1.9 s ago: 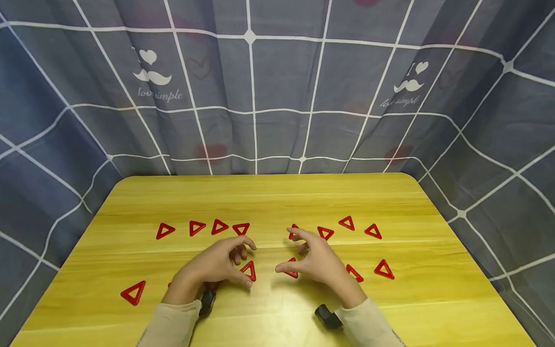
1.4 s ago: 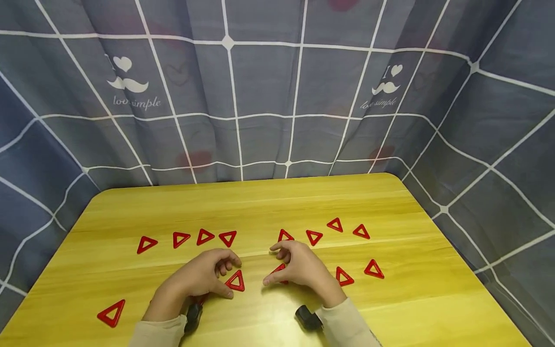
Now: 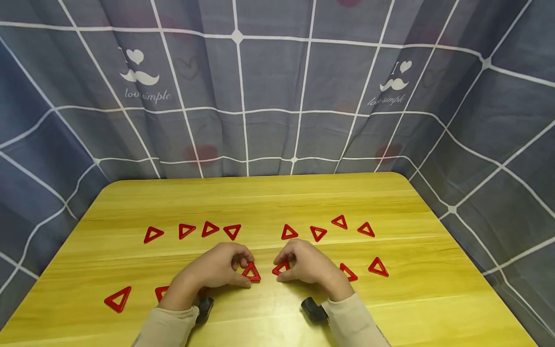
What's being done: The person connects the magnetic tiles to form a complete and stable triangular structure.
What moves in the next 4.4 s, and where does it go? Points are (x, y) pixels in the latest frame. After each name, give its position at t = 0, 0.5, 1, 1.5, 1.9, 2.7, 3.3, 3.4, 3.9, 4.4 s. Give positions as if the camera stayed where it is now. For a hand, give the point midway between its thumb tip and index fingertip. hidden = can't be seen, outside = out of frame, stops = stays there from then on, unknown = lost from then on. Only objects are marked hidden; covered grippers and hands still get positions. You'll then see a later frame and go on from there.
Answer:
red triangular magnetic tile: (251, 273) (261, 273) stops
red triangular magnetic tile: (282, 269) (282, 265) (281, 261) (279, 258) (276, 258) (269, 267) stops
left hand: (250, 277) (258, 278) (262, 278) (263, 278) (263, 276) (260, 279) (253, 270) (248, 261) (234, 233) (234, 236)

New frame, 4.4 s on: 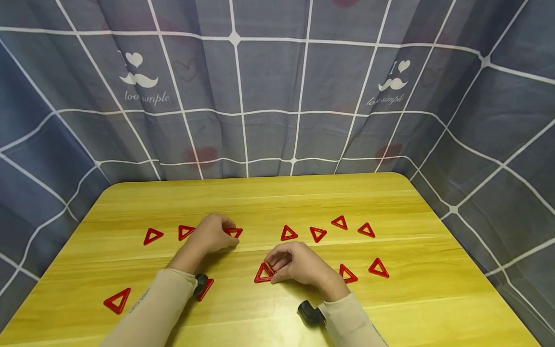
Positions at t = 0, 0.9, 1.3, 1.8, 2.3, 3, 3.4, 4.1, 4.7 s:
red triangular magnetic tile: (234, 232) (254, 264) (258, 270) (258, 274) (260, 274) stops
red triangular magnetic tile: hidden hidden hidden hidden (315, 273) (316, 270) (313, 267) (296, 262) (280, 265)
left hand: (233, 237) (253, 272) (257, 277) (258, 278) (263, 277) stops
right hand: (265, 276) (266, 276) (266, 279) (270, 276) (296, 269) (310, 274) (310, 274) (291, 266) (275, 272)

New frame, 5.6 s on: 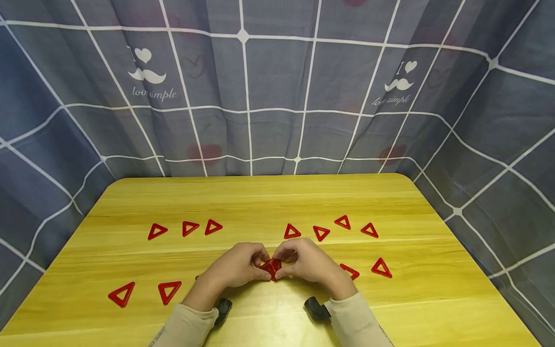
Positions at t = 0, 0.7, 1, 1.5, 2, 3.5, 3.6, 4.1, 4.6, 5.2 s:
red triangular magnetic tile: (271, 271) (272, 261) (271, 257) (271, 255) (271, 253) (272, 252) (272, 251) (269, 250) (262, 240) (262, 240)
red triangular magnetic tile: (272, 265) (274, 256) (273, 253) (273, 251) (272, 249) (273, 248) (273, 247) (270, 246) (263, 236) (265, 236)
red triangular magnetic tile: (267, 267) (268, 259) (267, 255) (267, 253) (267, 252) (268, 250) (268, 249) (264, 248) (259, 238) (259, 238)
red triangular magnetic tile: (276, 267) (276, 258) (276, 255) (276, 253) (275, 251) (277, 250) (276, 249) (273, 247) (266, 237) (268, 238)
red triangular magnetic tile: hidden hidden hidden (207, 284) (206, 283) (265, 284) stops
left hand: (268, 273) (264, 267) (256, 264) (219, 278) (201, 291) (260, 287) (260, 286) (262, 287) stops
right hand: (271, 273) (270, 261) (268, 254) (268, 252) (269, 250) (270, 249) (269, 248) (266, 247) (259, 237) (280, 232)

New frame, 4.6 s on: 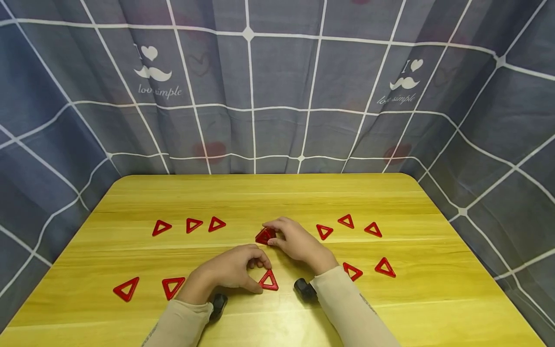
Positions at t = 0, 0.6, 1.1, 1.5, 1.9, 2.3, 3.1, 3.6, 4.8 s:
red triangular magnetic tile: (269, 281) (270, 282) (271, 281) (271, 281) (270, 280) (271, 274) stops
red triangular magnetic tile: (295, 229) (295, 229) (295, 232) (297, 235) (294, 241) (291, 250) (278, 264) stops
left hand: (264, 284) (268, 284) (267, 285) (267, 284) (267, 283) (268, 277) (268, 273) (263, 274) (173, 294)
right hand: (263, 235) (284, 230) (288, 235) (290, 242) (287, 247) (286, 257) (275, 269) stops

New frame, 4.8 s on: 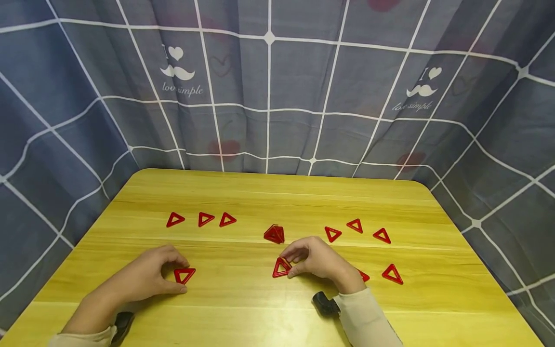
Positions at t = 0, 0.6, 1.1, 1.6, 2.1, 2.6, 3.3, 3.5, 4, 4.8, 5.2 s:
red triangular magnetic tile: (184, 275) (201, 266) (247, 256) (271, 262) (275, 265) stops
left hand: (185, 283) (203, 275) (246, 262) (272, 270) (275, 271) stops
right hand: (281, 270) (281, 270) (282, 269) (283, 270) (283, 272) (283, 272) (310, 255) (329, 250) (330, 233) (327, 235) (325, 238)

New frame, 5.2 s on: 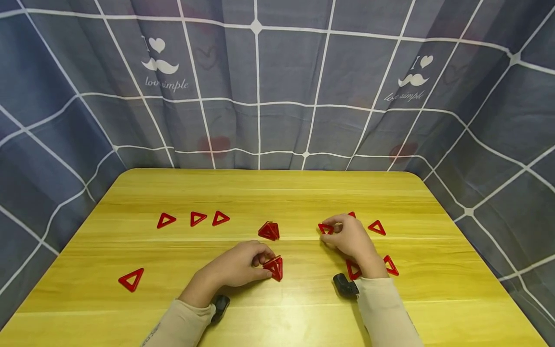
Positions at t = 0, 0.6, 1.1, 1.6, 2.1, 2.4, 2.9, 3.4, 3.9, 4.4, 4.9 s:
red triangular magnetic tile: (274, 270) (274, 269) (274, 269) (275, 268) (276, 268) (276, 267) (279, 263) (291, 250) (295, 237) stops
red triangular magnetic tile: (278, 266) (279, 265) (278, 265) (279, 264) (277, 262) (277, 261) (280, 258) (293, 245) (296, 233) stops
red triangular magnetic tile: (271, 265) (271, 264) (271, 264) (272, 263) (272, 263) (272, 263) (275, 260) (287, 247) (291, 235) stops
red triangular magnetic tile: (326, 228) (305, 245) (294, 253) (287, 259) (282, 263) (281, 264) (284, 259) (295, 248) (299, 235) stops
left hand: (271, 270) (271, 269) (269, 270) (269, 269) (269, 269) (269, 268) (269, 266) (268, 267) (268, 268) (249, 250) (219, 220)
right hand: (320, 233) (300, 251) (290, 260) (282, 266) (278, 268) (274, 268) (278, 264) (290, 250) (294, 238) stops

